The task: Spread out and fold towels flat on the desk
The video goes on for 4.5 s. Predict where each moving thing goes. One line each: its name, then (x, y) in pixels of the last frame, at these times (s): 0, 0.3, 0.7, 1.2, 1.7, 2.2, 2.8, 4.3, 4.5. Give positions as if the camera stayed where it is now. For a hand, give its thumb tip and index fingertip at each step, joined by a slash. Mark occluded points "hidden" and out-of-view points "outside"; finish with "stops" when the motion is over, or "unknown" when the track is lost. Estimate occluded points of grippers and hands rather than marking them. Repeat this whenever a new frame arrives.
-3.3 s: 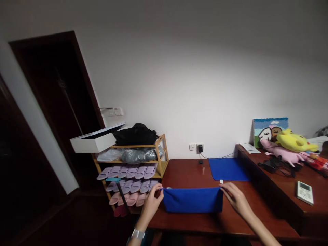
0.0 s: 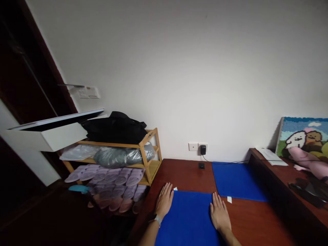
left hand: (173, 191)/(173, 184) (202, 208)/(203, 197) (174, 199)/(173, 188) (192, 206)/(192, 195) (164, 217)/(164, 204) outside/(179, 227) (188, 242)/(188, 223) (176, 216)/(172, 202) (168, 215)/(164, 202)
right hand: (211, 203)/(214, 193) (211, 204)/(214, 195) (211, 204)/(214, 194) (211, 204)/(214, 194) (212, 204)/(214, 194) (214, 234)/(217, 217) (215, 238)/(217, 220) unknown

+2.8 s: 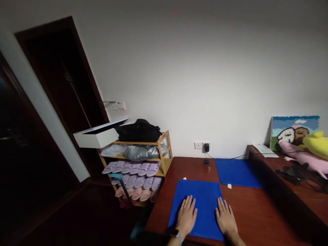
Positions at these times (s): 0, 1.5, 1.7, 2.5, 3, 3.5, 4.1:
left hand: (196, 209)/(196, 198) (187, 196)/(183, 187) (181, 195)/(177, 186) (181, 197)/(178, 188) (208, 193)/(208, 183) (186, 186)/(184, 179) (190, 185)/(188, 177)

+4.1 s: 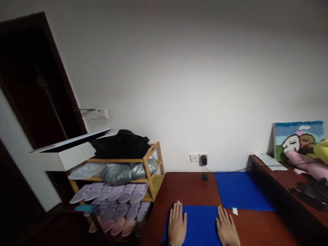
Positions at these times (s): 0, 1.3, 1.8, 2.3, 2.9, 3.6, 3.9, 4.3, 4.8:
blue square towel with white tag: (196, 232) (196, 232) (196, 232) outside (201, 233) (200, 243) (198, 239) stops

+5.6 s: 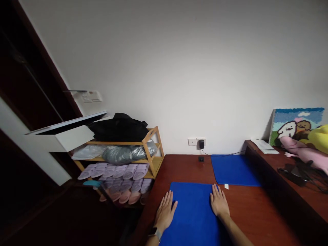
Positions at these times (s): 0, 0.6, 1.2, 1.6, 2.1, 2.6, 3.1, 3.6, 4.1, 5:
left hand: (175, 202)/(173, 191) (160, 225)/(163, 222) (202, 237)/(205, 222) (197, 237)/(193, 217) (171, 235)/(165, 220) (199, 224)/(196, 207) (167, 220)/(164, 206) stops
right hand: (211, 194)/(213, 185) (216, 224)/(218, 210) (215, 236)/(216, 219) (216, 235)/(218, 219) stops

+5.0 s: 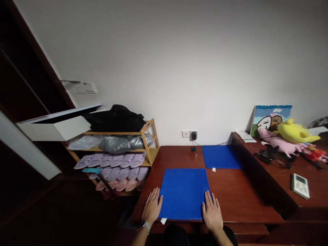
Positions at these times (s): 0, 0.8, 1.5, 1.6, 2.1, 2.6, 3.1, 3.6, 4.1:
left hand: (162, 195)/(161, 187) (195, 175)/(197, 170) (195, 173)/(193, 167) (187, 171)/(184, 166) (181, 171)/(178, 166) (180, 171)/(178, 165) (174, 169)/(172, 162) (187, 175)/(186, 169) (164, 186)/(164, 179)
right hand: (203, 202)/(205, 191) (202, 175)/(203, 169) stops

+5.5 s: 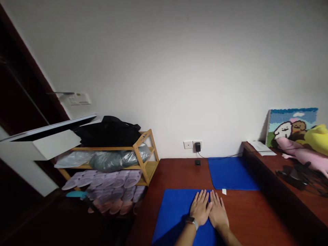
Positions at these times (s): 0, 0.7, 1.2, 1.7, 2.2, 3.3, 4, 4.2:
left hand: (210, 204)/(210, 192) (178, 196)/(176, 186) (166, 193)/(166, 188) (165, 227)/(166, 214) (172, 225)/(170, 210) (170, 219)/(166, 205) (217, 244)/(215, 220) (215, 243)/(211, 221)
right hand: (210, 207)/(209, 195) (208, 201)/(211, 192) (208, 202)/(211, 192) (212, 207)/(215, 196) (211, 222)/(213, 207) (211, 222)/(214, 208) (215, 239)/(215, 220) (215, 239)/(214, 220)

